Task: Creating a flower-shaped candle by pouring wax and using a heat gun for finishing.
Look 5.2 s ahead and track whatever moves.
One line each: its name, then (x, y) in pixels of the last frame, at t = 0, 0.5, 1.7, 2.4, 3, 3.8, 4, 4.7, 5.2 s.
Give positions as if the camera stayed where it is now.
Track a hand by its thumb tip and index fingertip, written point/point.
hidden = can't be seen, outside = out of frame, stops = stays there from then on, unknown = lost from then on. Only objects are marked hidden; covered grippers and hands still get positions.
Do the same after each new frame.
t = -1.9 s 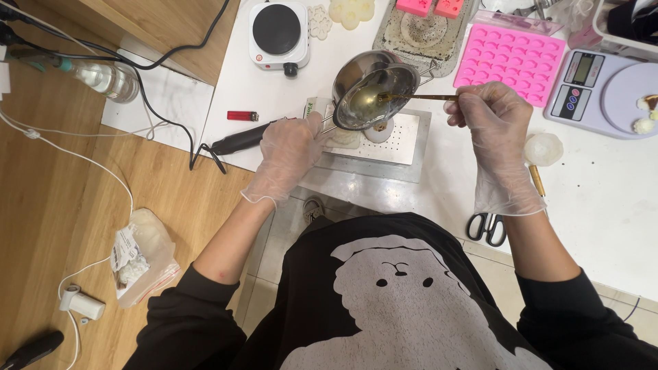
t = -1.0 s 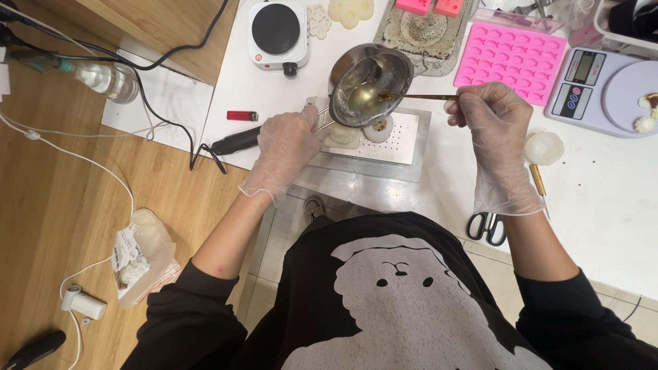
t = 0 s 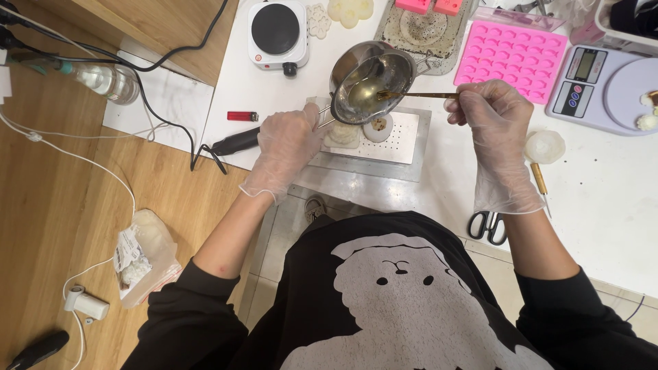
steel melting pot: (372, 83) (360, 75) outside (262, 2) outside stops
gold stirring spoon: (421, 95) (414, 88) outside (280, 9) stops
small round mold with dried petals: (377, 126) (377, 126) (377, 126) (377, 126) (387, 116) (388, 125) (393, 119) (398, 127) (404, 124)
left hand: (334, 129)/(309, 125) (330, 127)/(304, 130) (238, 41)/(228, 53) (255, 61)/(233, 49) (210, 58)/(171, 28) (251, 120)/(228, 102) (256, 121)/(236, 103) (262, 124)/(242, 106) (263, 127)/(243, 110)
right hand: (467, 90)/(462, 93) (464, 79)/(458, 82) outside (446, 93)/(445, 84) (371, 134)/(390, 104) (374, 142)/(394, 113) (375, 139)/(394, 112) (383, 144)/(397, 114) (392, 143)/(400, 110)

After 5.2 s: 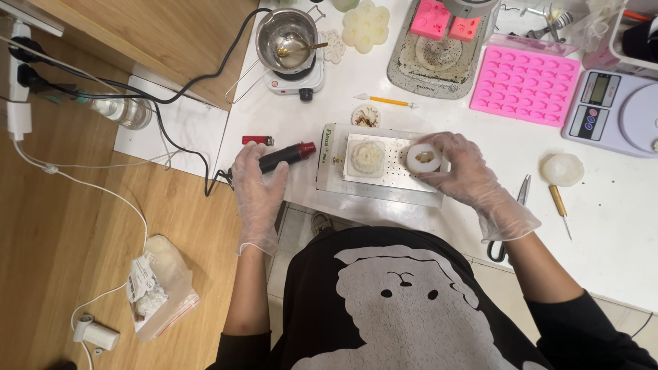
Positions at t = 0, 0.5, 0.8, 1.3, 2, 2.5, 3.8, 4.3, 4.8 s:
small round mold with dried petals: (424, 158) (412, 156) (406, 162) (412, 168) (412, 165) (410, 161) (407, 154) (431, 155) (430, 165)
left hand: (284, 165)/(265, 149) (288, 167)/(268, 149) (291, 170)/(271, 149) (293, 173)/(274, 150) (290, 183)/(272, 164) (291, 185)/(272, 165) (404, 195)/(368, 126) (420, 191)/(375, 124) (375, 195)/(331, 140)
right hand: (413, 179)/(420, 146) (399, 177)/(418, 146) (385, 182)/(420, 149) (400, 178)/(418, 155) (403, 181)/(418, 156) (404, 185)/(419, 145) (399, 166)/(425, 130) (413, 173)/(439, 130) (417, 184)/(433, 144)

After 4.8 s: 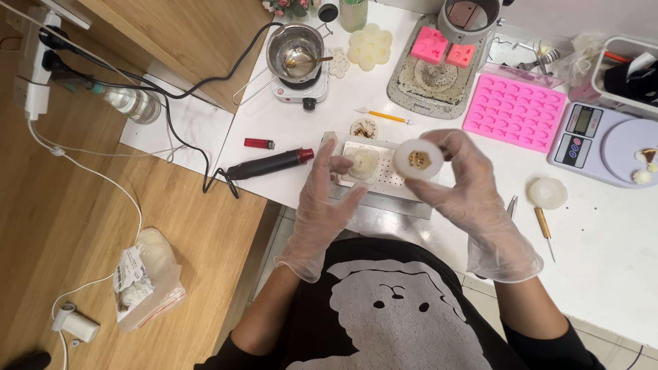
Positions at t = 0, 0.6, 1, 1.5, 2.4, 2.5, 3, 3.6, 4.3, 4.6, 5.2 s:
small round mold with dried petals: (417, 159) (411, 174) (412, 179) (399, 180) (403, 170) (405, 167) (414, 156) stops
left hand: (367, 191)/(330, 136) (354, 190)/(320, 141) (355, 192)/(323, 141) (354, 192)/(325, 141) (345, 185)/(318, 135) (343, 185)/(317, 135) (311, 196)/(293, 150) (301, 173)/(299, 139) (308, 173)/(307, 151) (300, 144)/(295, 124) (303, 200)/(302, 183)
right hand: (407, 182)/(422, 145) (405, 195)/(416, 162) (405, 196)/(418, 166) (396, 200)/(408, 168) (392, 188)/(411, 163) (393, 186)/(412, 161) (451, 250)/(469, 236) (400, 347)/(403, 351) (438, 315)/(440, 319) (438, 301)/(439, 305) (438, 280)/(438, 284)

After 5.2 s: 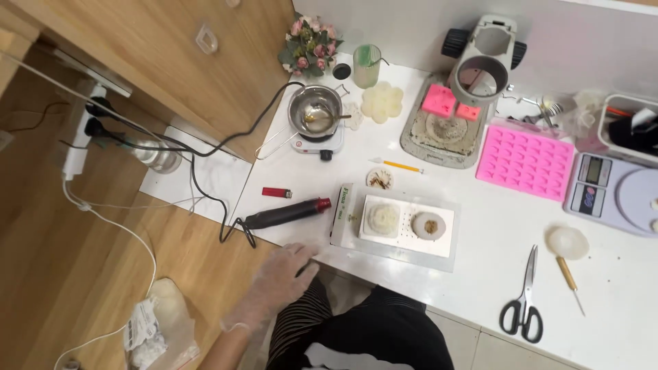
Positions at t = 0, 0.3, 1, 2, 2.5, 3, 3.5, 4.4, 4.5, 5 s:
small round mold with dried petals: (429, 225) (429, 225) (429, 225) (422, 240) (492, 228) (484, 241) stops
black heat gun with red nozzle: (288, 214) (288, 214) (288, 214) (288, 214) (288, 214) (288, 214) (282, 238) (289, 280) (261, 278) (210, 341)
left hand: (314, 267)/(313, 248) (293, 274)/(292, 257) (309, 310)/(309, 288) (329, 314)/(325, 291) (337, 302)/(332, 280) (302, 239)/(288, 207) (287, 253)/(279, 236) (274, 295)/(285, 255) (249, 284)/(256, 250) (197, 354)/(203, 302)
right hand: (450, 341)/(451, 345) (451, 332)/(451, 336) (478, 337)/(476, 341) (404, 233)/(425, 206) (466, 223)/(492, 202) (467, 245)/(510, 224) (481, 287)/(508, 270) (360, 331)/(346, 315) (364, 327)/(352, 310) (363, 314)/(362, 314)

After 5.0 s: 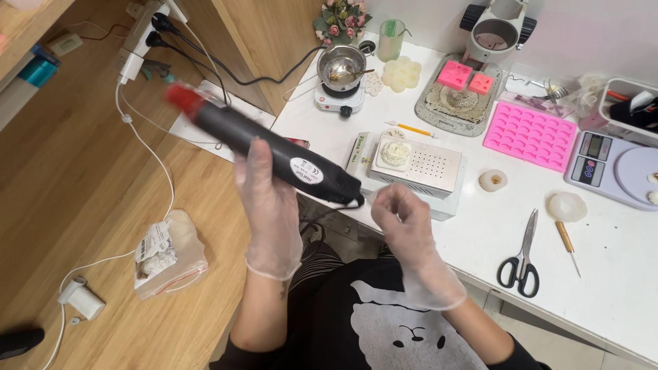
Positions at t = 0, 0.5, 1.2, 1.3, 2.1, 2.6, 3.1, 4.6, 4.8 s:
black heat gun with red nozzle: (267, 147) (459, 296) (504, 244) (486, 228) (539, 177) (540, 148) (493, 110) (385, 92) (391, 95)
white wax flower: (396, 152) (396, 152) (396, 152) (396, 152) (396, 152) (396, 152) (396, 161) (336, 167) (338, 166)
left hand: (260, 143)/(261, 130) (463, 302)/(468, 297) (471, 163)/(457, 180) (487, 136)/(469, 164) (503, 245)/(486, 185) (417, 175)/(416, 126) (395, 186)/(403, 152) (329, 169)/(341, 166) (331, 170)/(341, 165)
right hand: (377, 210)/(377, 208) (461, 203)/(412, 221) (491, 226)/(447, 192) (498, 215)/(446, 191) (580, 175)/(534, 154) (609, 126)/(564, 128) (551, 99)/(520, 98) (397, 98)/(397, 88) (402, 101)/(403, 94)

